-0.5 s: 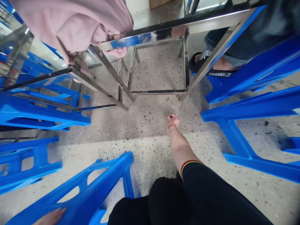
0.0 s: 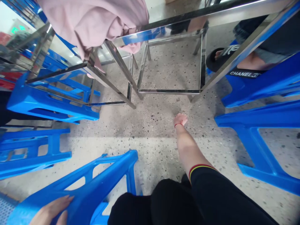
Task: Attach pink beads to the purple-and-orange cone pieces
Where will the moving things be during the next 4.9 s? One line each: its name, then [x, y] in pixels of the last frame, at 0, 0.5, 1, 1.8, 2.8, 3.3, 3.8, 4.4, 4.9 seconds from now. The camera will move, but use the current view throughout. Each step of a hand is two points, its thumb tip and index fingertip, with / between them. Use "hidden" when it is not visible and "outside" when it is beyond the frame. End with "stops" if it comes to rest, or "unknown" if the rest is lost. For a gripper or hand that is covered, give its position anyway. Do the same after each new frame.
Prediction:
blue plastic stool: [77, 193] [77, 193] outside outside [10, 211] outside outside outside hidden
right hand: [173, 117]/[177, 115] [175, 128]/[178, 126] [189, 159]/[191, 159] unknown

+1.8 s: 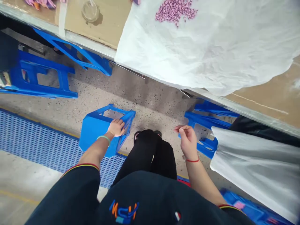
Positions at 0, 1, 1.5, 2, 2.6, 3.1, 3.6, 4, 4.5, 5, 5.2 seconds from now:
blue plastic stool: [104, 130] [91, 121] [94, 119] [99, 115] [99, 115] hidden hidden hidden hidden hidden hidden
left hand: [123, 129]/[123, 127] [87, 110]/[86, 110] unknown

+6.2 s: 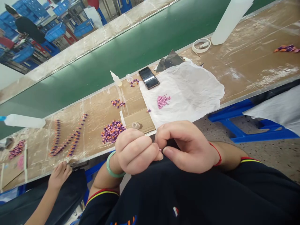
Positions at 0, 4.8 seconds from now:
left hand: [159, 150]/[153, 151] [111, 211]/[112, 206]
right hand: [162, 147]/[166, 155] [171, 144]/[172, 137]

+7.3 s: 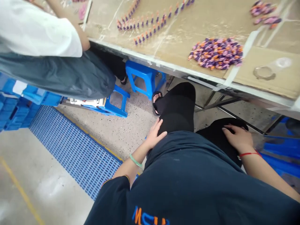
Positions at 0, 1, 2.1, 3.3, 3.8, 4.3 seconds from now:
left hand: [167, 132]/[163, 120] [170, 126]/[166, 117] [164, 124]/[160, 119] [181, 96]/[177, 96] [213, 68]/[217, 71] [212, 76]/[201, 62]
right hand: [224, 129]/[224, 128] [229, 130]/[226, 130] [236, 128]/[230, 127] [281, 151]/[268, 147] [245, 162]/[242, 161] [232, 156]/[227, 155]

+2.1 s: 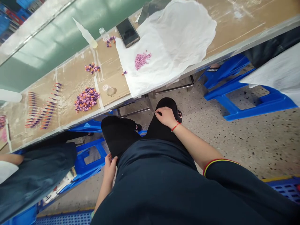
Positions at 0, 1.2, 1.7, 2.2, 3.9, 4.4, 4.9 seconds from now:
left hand: [115, 154]/[113, 152] [99, 134]/[101, 133] [94, 110]/[101, 107] [99, 112]/[95, 105] [101, 104]/[105, 107] unknown
right hand: [156, 113]/[155, 114] [178, 108]/[175, 110] [193, 120]/[193, 120] [188, 121]/[187, 121] [184, 144]/[185, 144] unknown

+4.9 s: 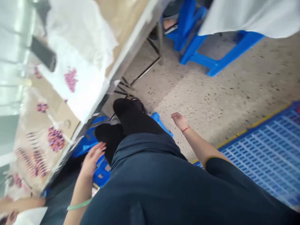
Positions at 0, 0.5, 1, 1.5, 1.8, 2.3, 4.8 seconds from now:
left hand: [100, 147]/[103, 145] [105, 146]/[108, 145] [102, 136]/[104, 134] [103, 137]/[104, 135] [105, 141]/[108, 140] [115, 170]/[118, 172] [47, 164]/[49, 162]

